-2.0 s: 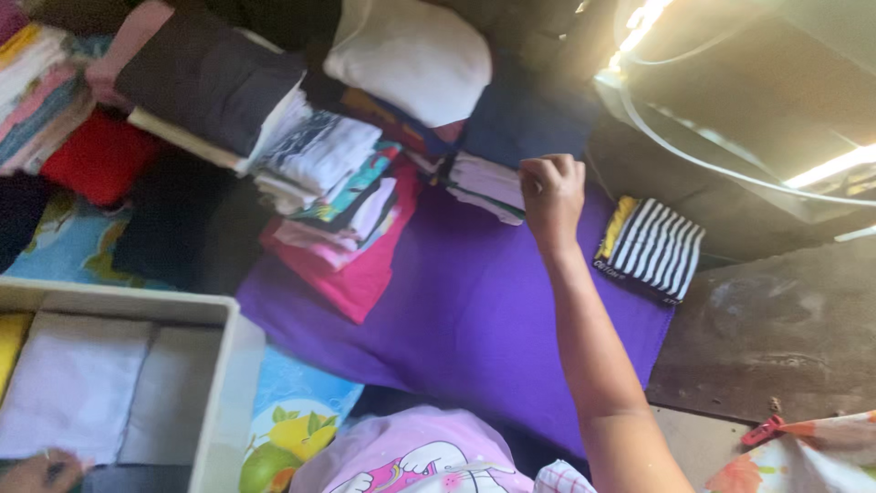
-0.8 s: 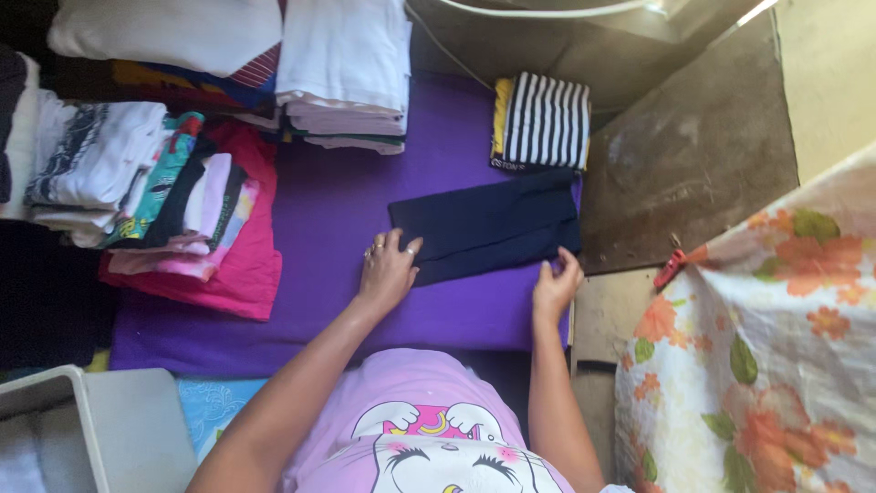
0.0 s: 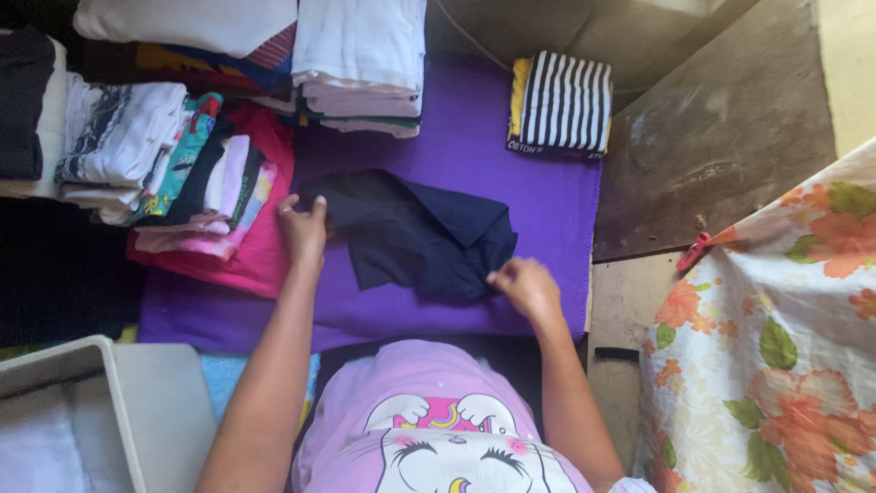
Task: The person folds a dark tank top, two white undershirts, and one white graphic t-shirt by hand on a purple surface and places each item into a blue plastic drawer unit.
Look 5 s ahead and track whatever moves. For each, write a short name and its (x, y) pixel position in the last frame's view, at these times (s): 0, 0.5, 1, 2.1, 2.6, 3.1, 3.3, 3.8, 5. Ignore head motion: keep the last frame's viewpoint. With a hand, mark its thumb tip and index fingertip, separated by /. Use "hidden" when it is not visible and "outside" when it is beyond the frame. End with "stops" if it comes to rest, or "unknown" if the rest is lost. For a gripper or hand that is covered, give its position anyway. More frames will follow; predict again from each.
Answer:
dark navy tank top: (418, 236) (423, 232) (442, 197) (447, 215) (434, 225) (433, 214) (425, 218) (421, 225) (434, 236)
left hand: (320, 198)/(303, 196) (353, 190)/(345, 193) (344, 185)/(324, 166) (348, 279)/(350, 276) (469, 259)/(473, 229) (279, 206)/(269, 206) (286, 265)/(255, 250) (338, 298)/(319, 298) (412, 218)/(405, 190)
right hand: (493, 276)/(509, 271) (483, 222)/(505, 217) (540, 196)/(563, 190) (554, 299)/(545, 296) (499, 197)/(525, 181) (565, 121)/(564, 115) (535, 191)/(553, 181) (520, 279)/(539, 287) (443, 244)/(452, 210)

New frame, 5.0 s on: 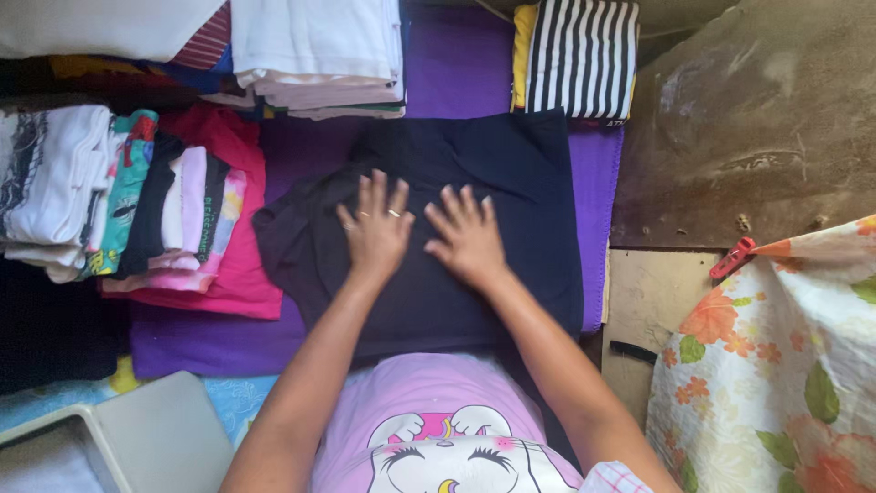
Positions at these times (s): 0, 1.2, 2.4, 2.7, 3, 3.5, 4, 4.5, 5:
dark navy tank top: (431, 233) (435, 203) (474, 221) (492, 217) (554, 229) (561, 230) (564, 239) (561, 242) (638, 394)
left hand: (404, 215)/(392, 182) (331, 152)/(293, 131) (294, 244)/(279, 228) (348, 221)/(326, 196) (515, 196)/(524, 173) (465, 140)/(472, 109) (437, 192)/(425, 176) (434, 199)/(430, 194) (311, 170)/(292, 180)
right hand: (442, 240)/(450, 199) (542, 147)/(578, 125) (411, 372)/(398, 309) (427, 329)/(417, 310) (505, 320)/(499, 323) (501, 344)/(496, 341) (639, 372)/(633, 355) (593, 356)/(594, 348) outside

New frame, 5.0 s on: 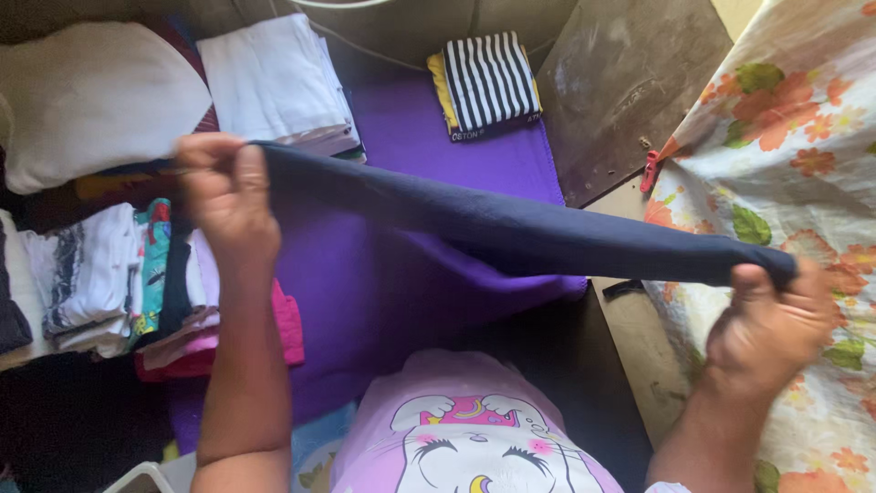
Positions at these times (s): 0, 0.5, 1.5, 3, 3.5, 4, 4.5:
dark navy tank top: (493, 230) (431, 254) (432, 230) (416, 232) (412, 239) (409, 232) (412, 230)
left hand: (251, 146)/(241, 151) (236, 123)/(231, 113) (331, 317)/(335, 312) (414, 289)/(390, 255) (415, 297)/(390, 262) (412, 293)/(388, 261) (410, 301)/(388, 266)
right hand: (743, 266)/(762, 268) (660, 205)/(666, 178) (526, 315)/(522, 305) (431, 278)/(441, 235) (395, 201)/(408, 183) (374, 256)/(363, 227) (383, 264)/(374, 222)

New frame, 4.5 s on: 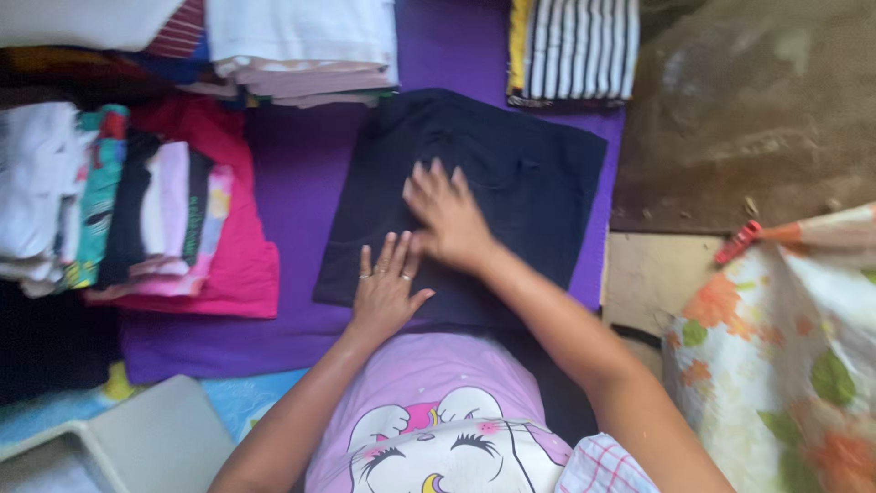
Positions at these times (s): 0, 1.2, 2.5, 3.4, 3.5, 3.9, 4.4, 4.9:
dark navy tank top: (458, 208) (478, 212) (781, 398) (525, 223) (509, 214) (485, 191) (473, 199) (467, 201)
left hand: (434, 292)/(418, 243) (534, 334)/(551, 312) (602, 24)/(621, 29) (441, 165)/(440, 143) (440, 195)/(439, 182) (386, 266)/(365, 261) (375, 283)/(363, 263) (398, 179)/(385, 141)
right hand: (413, 242)/(414, 185) (597, 175)/(635, 145) outside (431, 356)/(424, 337) (460, 335)/(455, 318) (569, 287)/(590, 286) (567, 288)/(588, 277) (443, 217)/(474, 172)

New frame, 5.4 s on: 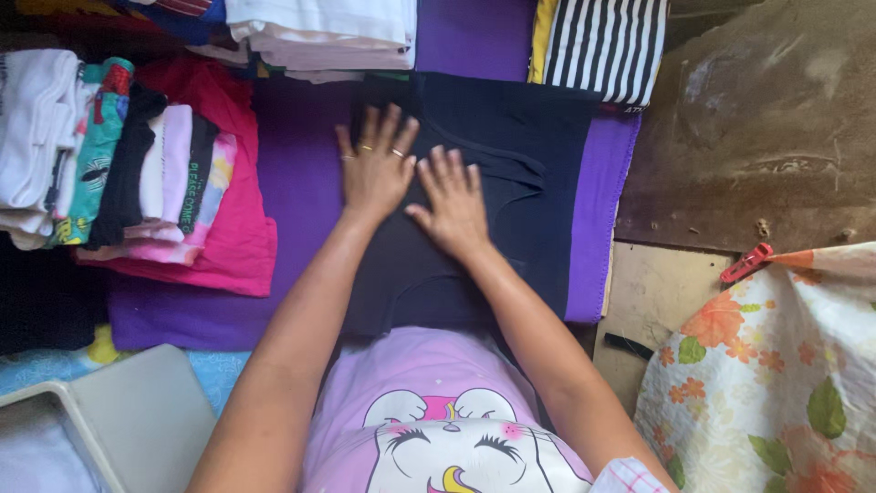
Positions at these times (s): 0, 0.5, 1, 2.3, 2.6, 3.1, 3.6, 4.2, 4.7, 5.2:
dark navy tank top: (465, 203) (475, 200) (460, 198) (479, 199) (478, 196) (467, 204) (465, 175) (466, 169) (469, 163) (468, 173)
left hand: (410, 160)/(408, 121) (413, 217)/(405, 178) (332, 291)/(325, 285) (386, 291)/(380, 267) (413, 285)/(412, 247) (362, 298)/(343, 300) (339, 225)/(348, 226) (355, 238)/(343, 243) (433, 211)/(435, 174) (380, 246)/(367, 199)
right hand: (416, 207)/(436, 157) (408, 254)/(433, 203) (521, 276)/(540, 262) (405, 311)/(405, 268) (479, 291)/(509, 249) (547, 302)/(568, 311) (591, 227)/(566, 228) (552, 243)/(581, 231) (432, 223)/(449, 183) (519, 250)/(562, 216)

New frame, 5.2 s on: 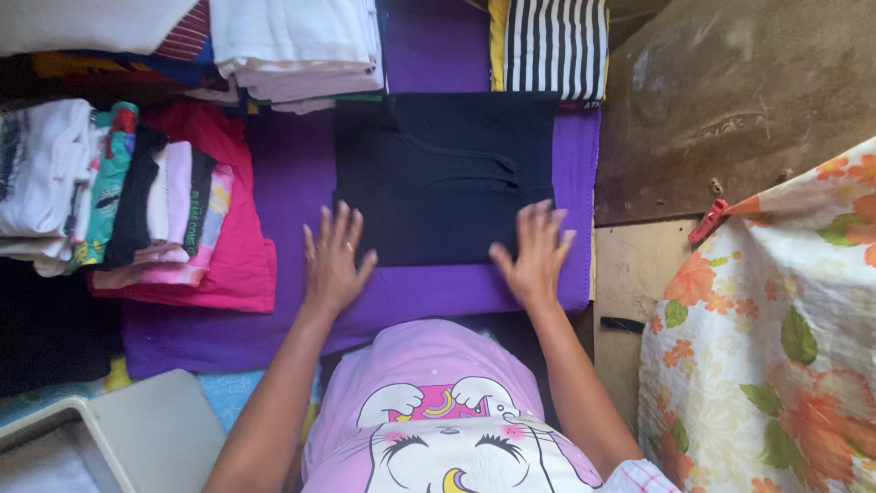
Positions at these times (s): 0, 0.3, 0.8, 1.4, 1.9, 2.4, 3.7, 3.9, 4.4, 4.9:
dark navy tank top: (445, 179) (446, 175) (439, 210) (449, 212) (444, 210) (443, 207) (453, 249) (456, 249) (445, 245) (457, 249)
left hand: (372, 254)/(356, 212) (355, 261)/(359, 229) (351, 288)/(356, 268) (410, 251)/(405, 220) (391, 227)/(368, 191) (407, 163)/(398, 129) (356, 268)/(358, 257) (386, 244)/(390, 227) (382, 227)/(366, 195) (393, 243)/(376, 210)
right hand: (503, 247)/(537, 210) (545, 253)/(542, 228) (564, 268)/(560, 260) (552, 225)/(563, 234) (521, 242)/(553, 210) (457, 177)/(471, 134) (560, 252)/(549, 240) (529, 241)/(529, 216) (509, 217)/(544, 186) (537, 230)/(568, 205)

